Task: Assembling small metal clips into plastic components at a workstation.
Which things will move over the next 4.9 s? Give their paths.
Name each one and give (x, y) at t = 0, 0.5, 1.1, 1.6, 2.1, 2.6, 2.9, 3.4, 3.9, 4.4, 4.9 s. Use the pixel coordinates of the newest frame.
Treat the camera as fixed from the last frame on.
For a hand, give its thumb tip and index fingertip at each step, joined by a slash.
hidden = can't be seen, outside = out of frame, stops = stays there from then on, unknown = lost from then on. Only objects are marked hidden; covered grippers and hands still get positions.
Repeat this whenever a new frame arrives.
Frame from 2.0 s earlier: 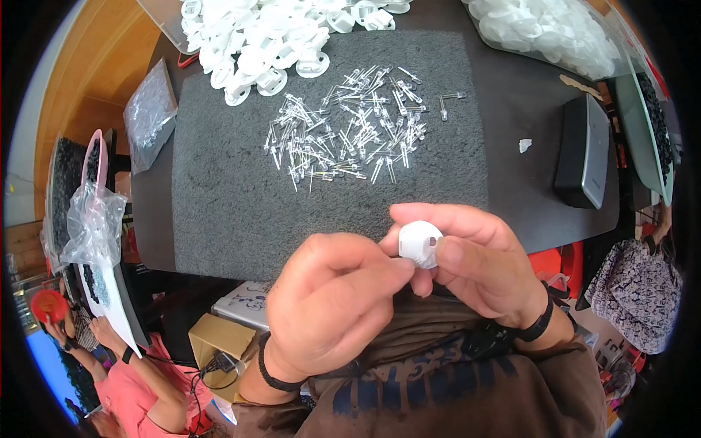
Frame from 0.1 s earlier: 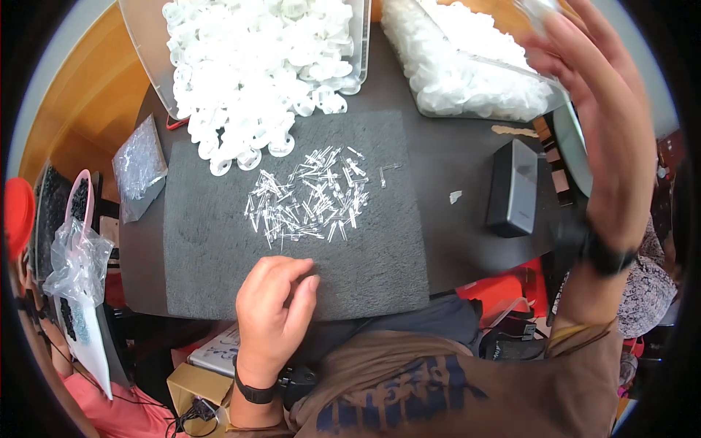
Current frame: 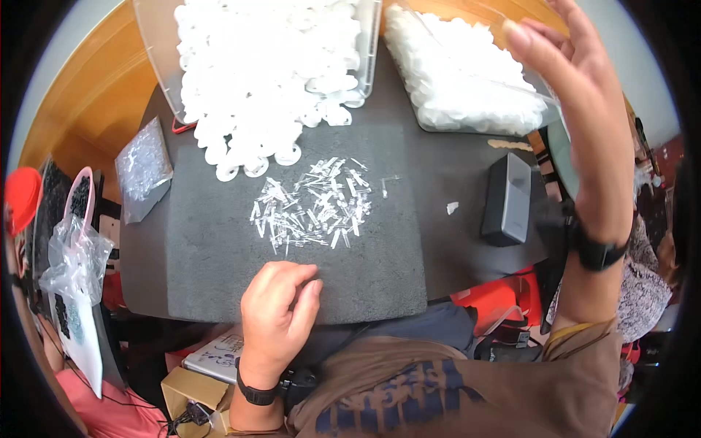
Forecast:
white round plastic housing: (287, 154) (300, 164) (326, 184) (418, 250) (431, 257) (388, 291) (374, 298) (373, 301) (383, 301) (380, 309) (383, 316)
clear LED with metal legs: (391, 177) hidden hidden hidden (391, 186) (374, 306) (362, 315) (365, 319) (369, 321) (370, 323) (372, 329)
left hand: (315, 284)/(310, 273) (321, 284)/(315, 271) (306, 282)/(303, 272) (382, 183)/(386, 175) (382, 187)/(395, 165) (367, 315)/(364, 294) (350, 321)/(346, 308) (356, 325)/(353, 312) (358, 326)/(357, 315) (364, 329)/(363, 315) (363, 330)/(367, 315)
right hand: (519, 46)/outside (294, 156)/(306, 142) (331, 194)/(317, 158) (415, 262)/(402, 234) (445, 261)/(408, 234) (404, 297)/(363, 265) (395, 300)/(353, 269) (393, 303)/(354, 275) (388, 324)/(373, 275) (384, 330)/(373, 286) (388, 336)/(372, 295)

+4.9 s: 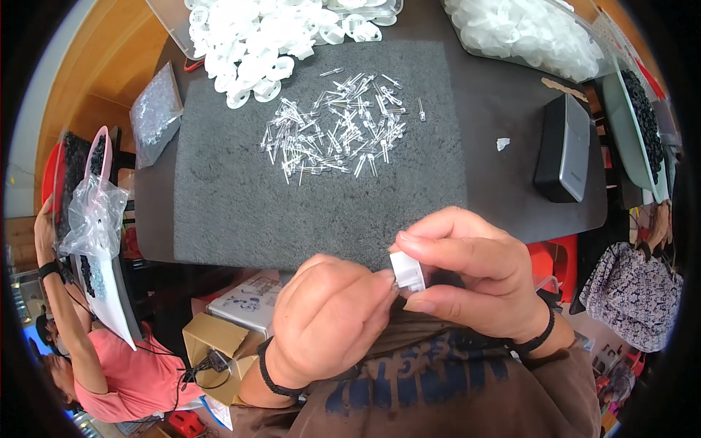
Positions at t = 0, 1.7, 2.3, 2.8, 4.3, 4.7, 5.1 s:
white round plastic housing: (282, 67) hidden (457, 199) (477, 194) (402, 258) stops
right hand: (412, 298)/(395, 241) (289, 80)/(290, 74) (475, 193)/(443, 157) (503, 192)/(462, 157) (439, 258)/(389, 221) (438, 260)/(390, 230) (431, 276)/(399, 233)

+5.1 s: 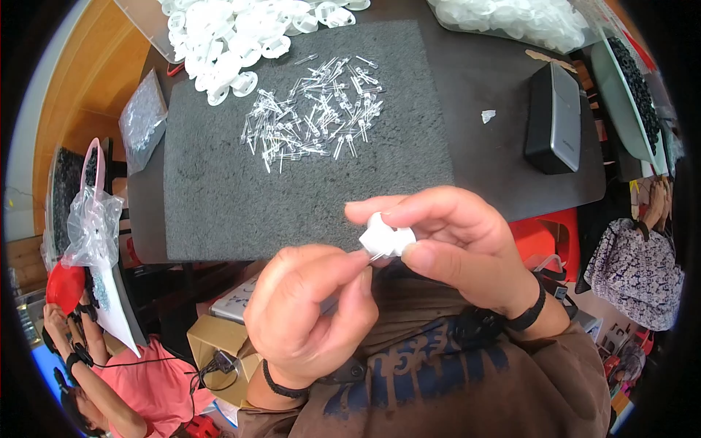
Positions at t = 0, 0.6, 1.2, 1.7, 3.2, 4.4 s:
white round plastic housing: (386, 238) (385, 240) (389, 237) (388, 255) hidden hidden
left hand: (360, 273)/(358, 254) (356, 274)/(348, 257) (366, 268)/(354, 248) (367, 272)/(368, 255) (328, 215)/(328, 203) (374, 71)/(379, 61)
right hand: (417, 254)/(379, 211) (400, 264)/(381, 229) (403, 262)/(386, 226) (399, 276)/(383, 242) (322, 0)/outside (421, 148)/(403, 146)

